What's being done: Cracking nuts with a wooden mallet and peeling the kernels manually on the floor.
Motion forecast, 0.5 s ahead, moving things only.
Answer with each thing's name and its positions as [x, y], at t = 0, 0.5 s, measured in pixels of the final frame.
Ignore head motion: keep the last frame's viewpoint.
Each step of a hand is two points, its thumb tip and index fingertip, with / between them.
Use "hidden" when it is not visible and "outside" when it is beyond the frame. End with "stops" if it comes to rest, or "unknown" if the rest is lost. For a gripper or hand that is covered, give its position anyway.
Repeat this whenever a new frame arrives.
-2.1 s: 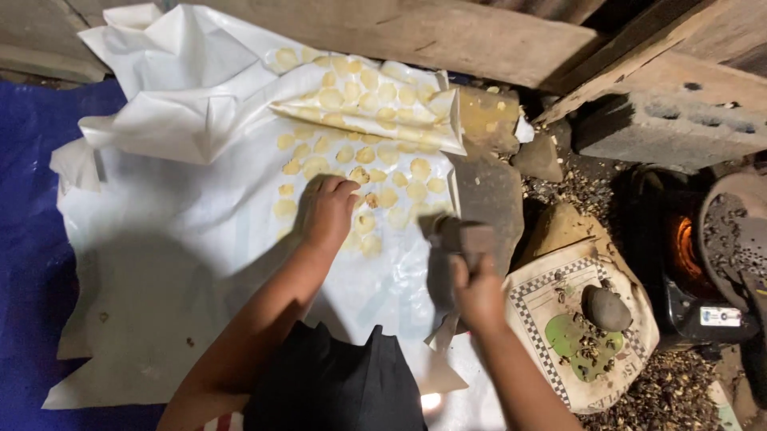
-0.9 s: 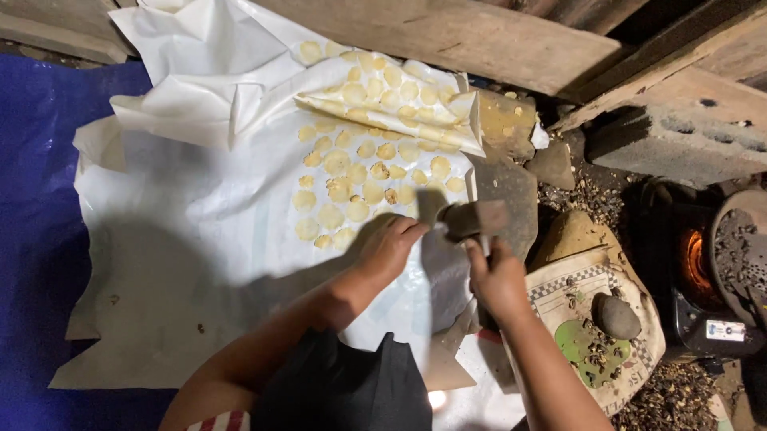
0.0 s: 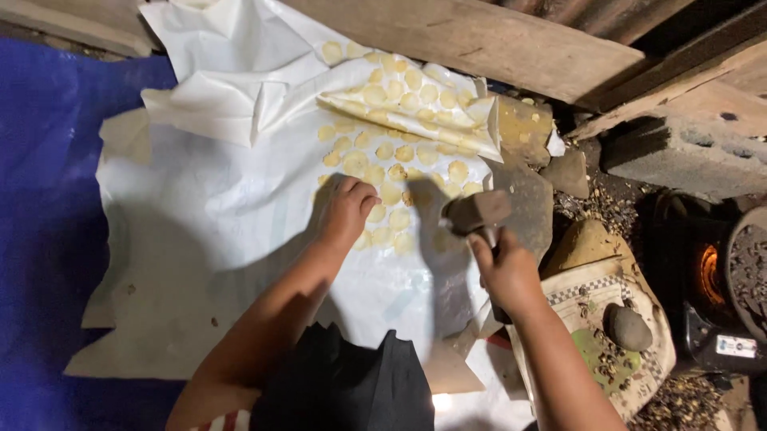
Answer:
left hand: [381, 199]/[376, 195] [414, 227]/[415, 221]

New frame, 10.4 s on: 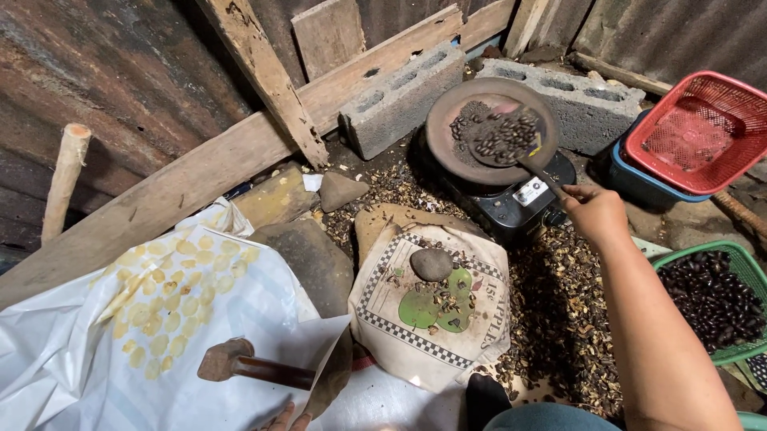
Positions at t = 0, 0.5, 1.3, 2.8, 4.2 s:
long wooden-handled ladle: [537, 171] [504, 175] [517, 171] [519, 168] [527, 167]
right hand: [566, 200]/[563, 194] [530, 199]/[524, 195] [544, 202]/[540, 197] [542, 196]/[539, 191] [559, 198]/[554, 190]

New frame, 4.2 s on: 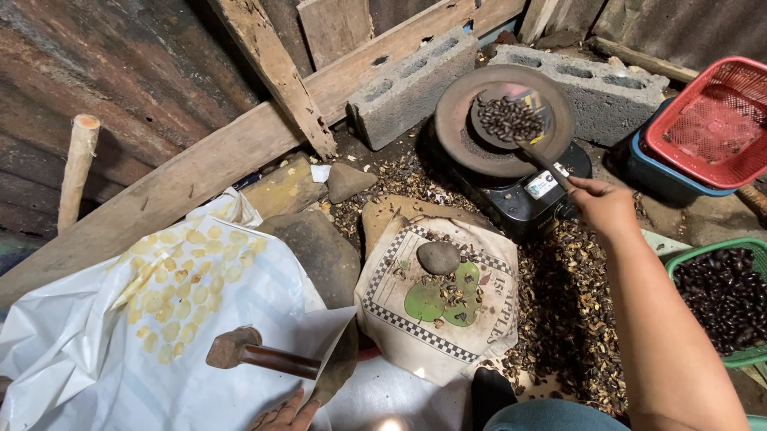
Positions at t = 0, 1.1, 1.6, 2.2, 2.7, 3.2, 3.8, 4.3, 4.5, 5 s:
round grey stone: [439, 257] [439, 257] [439, 257] [439, 257] [439, 257] [452, 244] [455, 279] [455, 284] [454, 281] [440, 250]
handful of nuts: hidden hidden [517, 134] [515, 147] [460, 292] [445, 292] [431, 286] [436, 275] [422, 282] [419, 283]
right hand: [573, 192]/[568, 183] [585, 190]/[580, 182] [505, 131]/[541, 128] [497, 143]/[498, 149] [452, 294]/[445, 285] [471, 242]/[467, 232] [462, 288]/[465, 261] [462, 300]/[469, 275] [467, 294]/[470, 270] [448, 263]/[456, 237]

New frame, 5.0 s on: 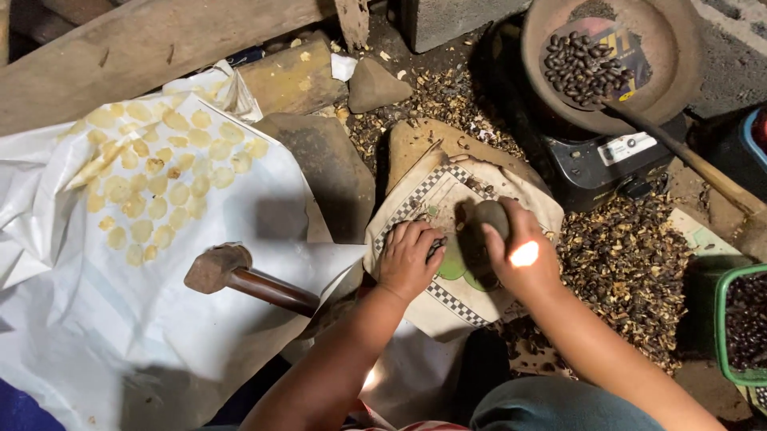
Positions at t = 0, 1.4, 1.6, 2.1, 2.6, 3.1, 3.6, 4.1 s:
round grey stone: [490, 221] [474, 239] [461, 247] [469, 241] [459, 244] [445, 253] [477, 235] [461, 255]
left hand: [442, 252]/[439, 238] [431, 244]/[434, 232] [434, 248]/[432, 241] [428, 250]/[433, 234] [429, 247]/[426, 238] [421, 246]/[426, 233] [426, 243]/[428, 228] [438, 251]/[433, 243]
right hand: [481, 231]/[497, 201] [473, 248]/[481, 222] [463, 264]/[465, 231] [468, 252]/[474, 224] [462, 259]/[470, 232] [451, 267]/[432, 240] [474, 241]/[488, 217] [464, 271]/[463, 240]

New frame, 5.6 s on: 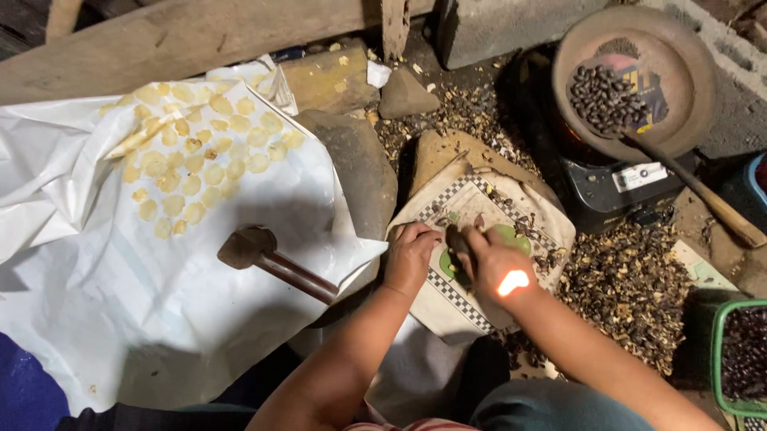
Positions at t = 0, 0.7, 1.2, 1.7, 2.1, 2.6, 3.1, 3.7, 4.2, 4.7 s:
round grey stone: [460, 241] [461, 233] [448, 231] [467, 230] [545, 231] stops
handful of nuts: [441, 238] [440, 233] [448, 243] [455, 254] [460, 262] [474, 266] [457, 260] [448, 258] [434, 237] [428, 251]
left hand: [437, 241]/[441, 235] [425, 242]/[434, 231] [435, 260]/[422, 223] [438, 264]/[425, 224] [436, 262]/[423, 224] [467, 271]/[469, 262] [426, 255]/[432, 260] [437, 261]/[443, 255] [425, 229]/[424, 224] [427, 226]/[443, 235]
right hand: [465, 259]/[468, 230] [463, 249]/[468, 221] [448, 249]/[448, 219] [472, 244]/[480, 216] [493, 239]/[486, 229] [490, 212]/[494, 205] [497, 217]/[496, 217] [473, 243]/[477, 235] [455, 258]/[453, 246] [462, 260]/[458, 248]

